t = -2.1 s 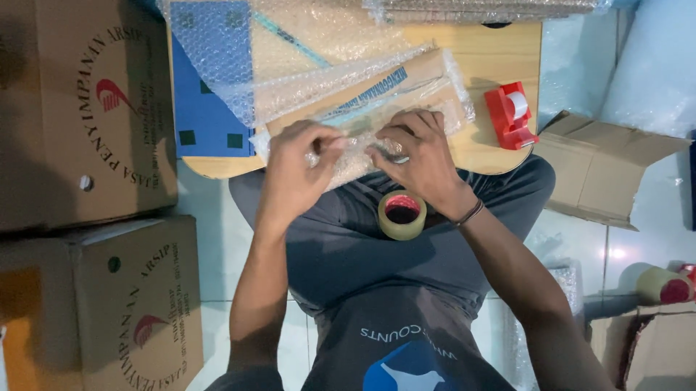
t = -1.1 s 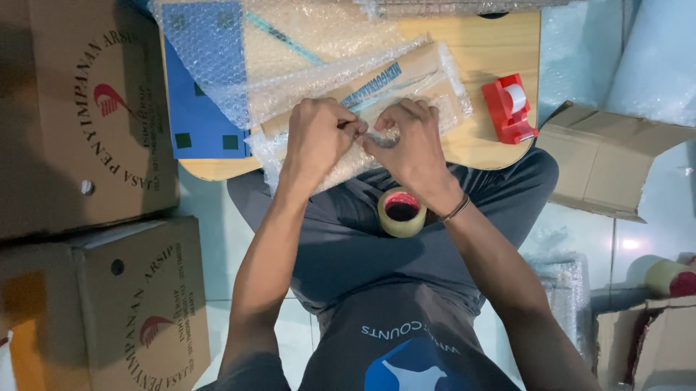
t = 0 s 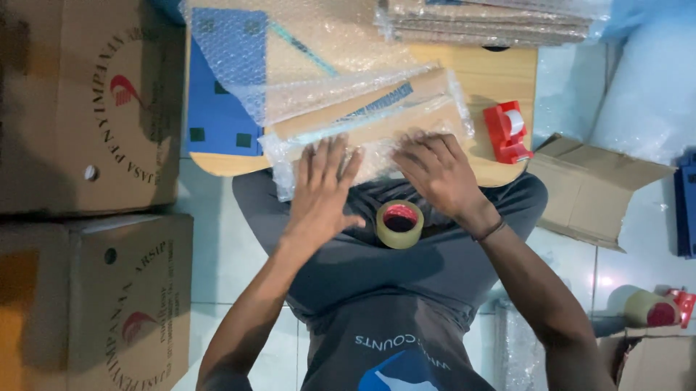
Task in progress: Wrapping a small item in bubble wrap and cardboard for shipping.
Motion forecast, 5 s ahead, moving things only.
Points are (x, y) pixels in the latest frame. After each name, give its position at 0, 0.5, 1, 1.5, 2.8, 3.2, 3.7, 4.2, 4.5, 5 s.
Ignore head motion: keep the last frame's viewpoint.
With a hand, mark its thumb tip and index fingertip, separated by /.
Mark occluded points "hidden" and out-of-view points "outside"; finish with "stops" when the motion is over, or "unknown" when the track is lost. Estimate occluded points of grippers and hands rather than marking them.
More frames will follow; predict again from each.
flat cardboard package: (368, 133) (364, 174) (353, 192) (353, 199) (244, 149) (278, 145) (274, 136) (294, 116) (301, 113) (268, 122)
bubble wrap sheet: (321, 71) (327, 98) (327, 104) (323, 116) (252, 62) (228, 65) (260, 59) (281, 44) (286, 40) (333, 33)
left hand: (365, 215)/(360, 152) (347, 212)/(358, 193) (331, 207)/(335, 191) (333, 205)/(332, 190) (228, 167)/(235, 149) (272, 168)/(290, 159) (269, 175)/(286, 166) (300, 156)/(305, 139) (317, 168)/(306, 129) (235, 105)/(131, 61)
right hand: (395, 163)/(395, 155) (410, 200)/(401, 181) (423, 192)/(400, 177) (423, 190)/(412, 170) unknown

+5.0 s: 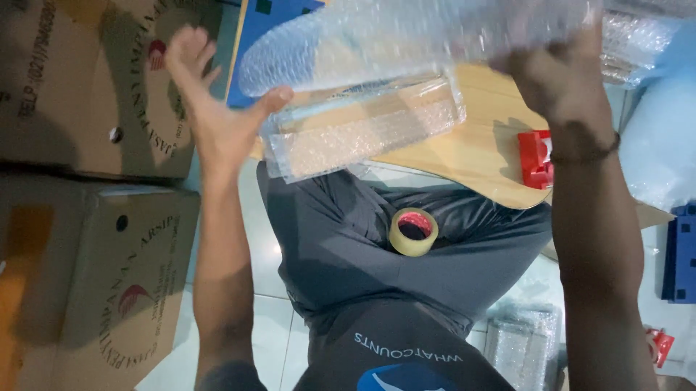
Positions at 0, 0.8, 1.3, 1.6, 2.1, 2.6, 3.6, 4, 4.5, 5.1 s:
flat cardboard package: (362, 125) (362, 125) (362, 125) (329, 121) (327, 121) (323, 128) (447, 170) (493, 148) (502, 138) (527, 150)
bubble wrap sheet: (408, 43) (371, 162) (353, 180) (343, 162) (345, 159) (338, 160) (383, 195) (432, 151) (435, 143) (446, 142)
left hand: (289, 98)/(200, 39) (298, 226)/(292, 167) (294, 260)/(301, 235) (259, 162)/(245, 145) (311, 170)/(248, 136) (308, 185)/(240, 135) (334, 180)/(289, 112) (358, 159)/(339, 109) (362, 153)/(341, 102) (418, 197)/(444, 141)
right hand: (500, 58)/(513, 41) (483, 210)/(452, 199) (433, 149)/(449, 112) (394, 114)/(436, 86) (416, 121)/(429, 104) (373, 168)/(365, 95) (451, 195)/(453, 159) (482, 141)/(485, 124) (446, 179)/(469, 119) (459, 178)/(457, 156)

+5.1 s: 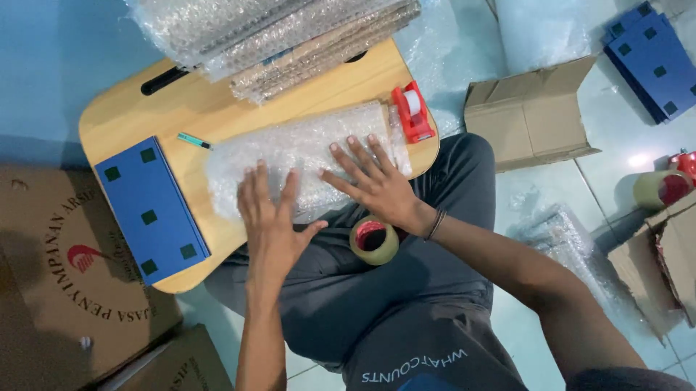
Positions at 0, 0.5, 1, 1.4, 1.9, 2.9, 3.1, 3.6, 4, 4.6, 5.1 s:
flat cardboard package: (308, 163) (317, 180) (311, 179) (298, 188) (287, 151) (284, 141) (278, 150) (277, 146) (294, 161) (295, 165) (298, 168)
bubble wrap sheet: (308, 165) (317, 180) (311, 179) (298, 188) (287, 156) (285, 152) (281, 158) (283, 162) (297, 166) stops
left hand: (323, 222)/(293, 173) (326, 229)/(303, 187) (272, 193)/(282, 178) (258, 207)/(265, 178) (242, 178)/(244, 133) (237, 173)/(252, 134) (230, 172)/(257, 145) (224, 166)/(239, 141) (245, 161)/(254, 147) (252, 152)/(263, 148) (265, 158)/(277, 150)
right hand: (346, 180)/(321, 171) (354, 198)/(339, 186) (366, 182)/(340, 173) (362, 177)/(330, 152) (333, 144)/(306, 115) (326, 131)/(305, 114) (330, 137)/(305, 127) (323, 132)/(301, 123) (318, 133)/(310, 121) (414, 127)/(428, 111) (423, 130)/(427, 116)

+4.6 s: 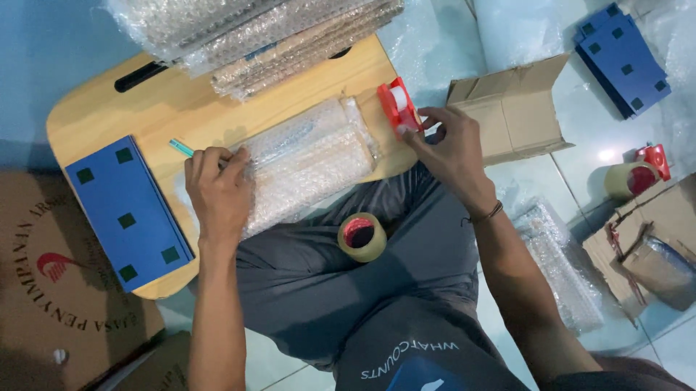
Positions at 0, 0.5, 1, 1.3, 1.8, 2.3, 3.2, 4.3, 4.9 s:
bubble wrap sheet: (285, 168) (287, 172) (288, 167) (287, 167) (287, 166) (287, 165) (271, 165) stops
small red tape dispenser: (399, 106) (396, 109) (387, 110) (382, 113) (386, 102) (383, 103) (393, 118) stops
left hand: (239, 157)/(251, 152) (253, 163)/(266, 155) (257, 175)/(263, 155) (255, 172)/(263, 152) (259, 175)/(264, 150) (291, 153)/(277, 148) (367, 125)/(391, 97) stops
right hand: (405, 131)/(419, 114) (414, 133)/(418, 119) (414, 127)/(415, 116) (408, 123)/(410, 121) (410, 122)/(410, 120) (407, 123)/(409, 120) (418, 130)/(411, 132) (421, 132)/(414, 126) (419, 137)/(412, 137)

